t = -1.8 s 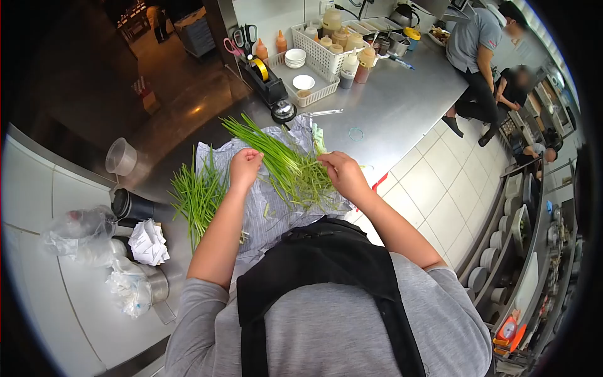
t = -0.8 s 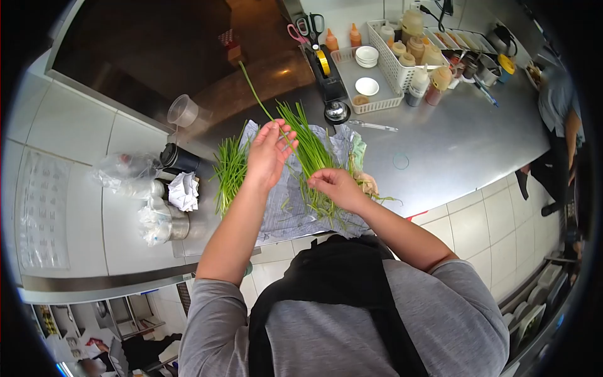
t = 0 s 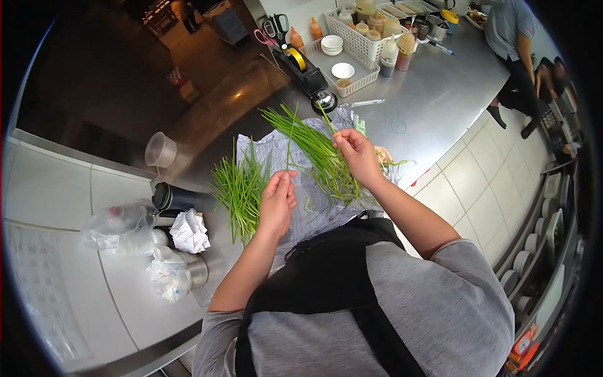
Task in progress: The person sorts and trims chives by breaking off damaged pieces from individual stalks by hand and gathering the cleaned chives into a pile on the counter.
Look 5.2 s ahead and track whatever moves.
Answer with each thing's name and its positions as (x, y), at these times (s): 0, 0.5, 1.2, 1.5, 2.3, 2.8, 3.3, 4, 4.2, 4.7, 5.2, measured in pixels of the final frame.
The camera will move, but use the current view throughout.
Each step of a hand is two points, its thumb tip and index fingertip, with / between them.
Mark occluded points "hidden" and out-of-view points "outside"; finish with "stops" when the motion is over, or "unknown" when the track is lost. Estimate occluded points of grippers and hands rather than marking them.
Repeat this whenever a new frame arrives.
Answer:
green chive stalk: (288, 151) (294, 163) (251, 179) hidden hidden hidden hidden hidden hidden hidden hidden
green chive stalk: hidden hidden hidden hidden (284, 121) (269, 124) (296, 167) hidden hidden hidden hidden
left hand: (286, 176)/(295, 177) (303, 167)/(311, 165) (263, 188)/(267, 192) (240, 201)/(235, 205) (295, 140)/(300, 137) (275, 145)/(282, 146) (281, 195)/(287, 199) (225, 188)/(209, 188) (227, 183)/(221, 191) (294, 163)/(280, 152) (327, 156)/(322, 164)
right hand: (338, 139)/(334, 139) (312, 173)/(310, 177) (339, 159)/(337, 157) (328, 158)/(329, 155) (316, 157)/(314, 157) (335, 145)/(332, 140) (316, 148)/(308, 141) (349, 165)/(347, 152) (362, 166)/(358, 150) (378, 172)/(372, 155) (385, 167)/(382, 164)

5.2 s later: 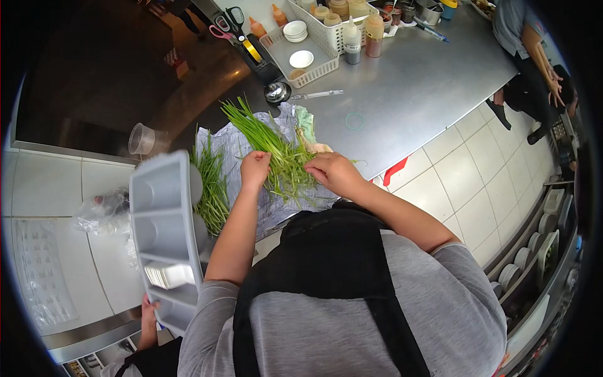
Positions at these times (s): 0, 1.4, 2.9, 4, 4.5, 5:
forked green chive stalk: hidden (247, 154) (254, 151) (220, 132) (232, 177) (234, 168)
left hand: (271, 152)/(267, 159) (264, 167)/(266, 166) (263, 165)/(274, 164) (208, 172)/(223, 171) (220, 198)/(232, 200) (209, 203)/(222, 203)
right hand: (312, 172)/(309, 168) (271, 158)/(271, 159) (267, 176)/(264, 172) (272, 155)/(267, 148) (239, 156)/(231, 153) (287, 146)/(281, 127)

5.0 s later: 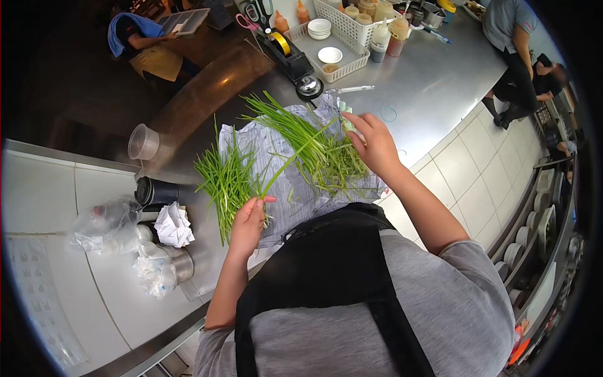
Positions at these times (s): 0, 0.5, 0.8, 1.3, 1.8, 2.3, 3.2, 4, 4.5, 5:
forked green chive stalk: (294, 156) (289, 175) (288, 184) (289, 182) (288, 177) (280, 179) (250, 155) (199, 152) hidden hidden
left hand: (260, 201)/(274, 200) (260, 199)/(276, 202) (263, 200)/(273, 203) (249, 199)/(256, 204) (245, 195)/(254, 201) (245, 189)/(256, 197) (226, 169)/(240, 168) (204, 179)/(207, 170) (261, 177)/(256, 159) (310, 174)/(308, 167)
right hand: (353, 133)/(348, 113) (323, 168)/(317, 160) (312, 169)/(308, 165) (338, 164)/(335, 163) (353, 114)/(347, 122) (305, 179)/(304, 173) (346, 142)/(350, 143) (336, 150)/(339, 148) (334, 154)/(330, 150) (334, 141)/(331, 134)

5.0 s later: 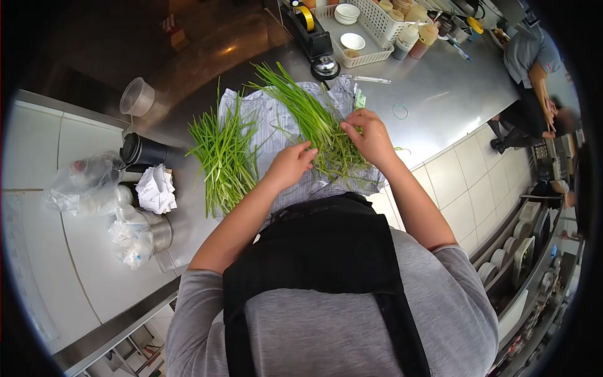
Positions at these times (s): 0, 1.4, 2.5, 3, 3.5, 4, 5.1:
green chive stalk: hidden (287, 105) (365, 182) (384, 165) (356, 149) (323, 125) hidden
left hand: (314, 155)/(312, 148) (276, 87)/(281, 85) (320, 180)/(319, 179) (278, 118)/(273, 98) (357, 153)/(360, 144) (331, 134)/(332, 136) (289, 144)/(290, 138)
right hand: (348, 126)/(346, 118) (336, 155)/(332, 154) (413, 200)/(411, 198) (413, 190)/(411, 189) (376, 166)/(373, 165) (345, 162)/(342, 161) (330, 120)/(328, 120)

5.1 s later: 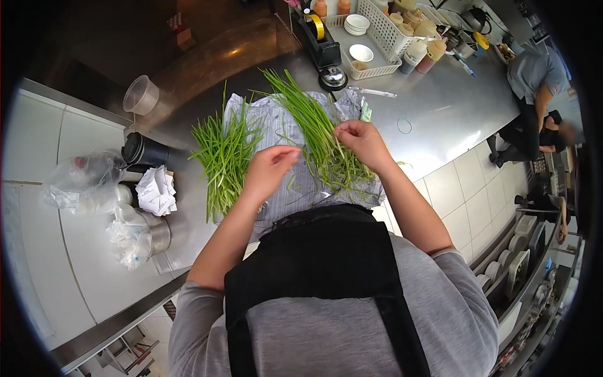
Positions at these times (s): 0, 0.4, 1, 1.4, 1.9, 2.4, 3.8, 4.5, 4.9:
green chive stalk: hidden (331, 132) (327, 143) (325, 146) (343, 141) (332, 143) hidden hidden hidden
long multi-leaf chive stalk: hidden hidden hidden hidden hidden hidden (324, 77) (320, 81) (297, 106)
left hand: (295, 155)/(296, 149) (340, 142)/(341, 142) (283, 102)/(289, 100) (274, 105)/(275, 92) (332, 124)/(337, 121) (349, 161)/(348, 152) (322, 143)/(322, 146) (324, 124)/(325, 118) (270, 80)/(272, 74)
right hand: (337, 133)/(335, 133) (349, 162)/(347, 158) (366, 185)/(365, 183) (372, 188)/(372, 185) (374, 189)/(374, 187) (351, 171)/(349, 170) (346, 125)/(342, 125) (341, 131)/(337, 131) (334, 157)/(332, 157)

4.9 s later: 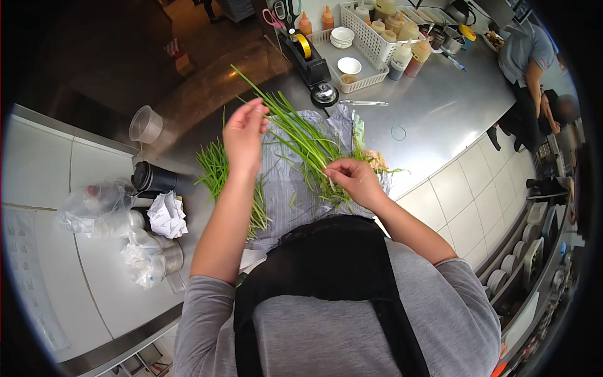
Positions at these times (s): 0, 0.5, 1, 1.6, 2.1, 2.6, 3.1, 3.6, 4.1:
long multi-leaf chive stalk: (286, 128) (302, 158) (295, 167) (277, 143) (302, 159) (265, 157) (251, 154) (262, 153) (218, 165)
left hand: (259, 107)/(261, 101) (240, 133)/(241, 134) (314, 178)/(316, 170) (247, 187)/(235, 174) (289, 158)/(295, 157) (256, 159)/(261, 157) (268, 159)/(273, 158) (272, 162)/(285, 161) (228, 184)/(225, 174)
right hand: (327, 173)/(326, 173) (353, 187)/(352, 188) (314, 188)/(315, 187) (305, 162)/(311, 162) (331, 139)/(329, 142) (357, 133)/(353, 135) (353, 154)/(362, 145) (309, 185)/(309, 186) (349, 157)/(348, 153)

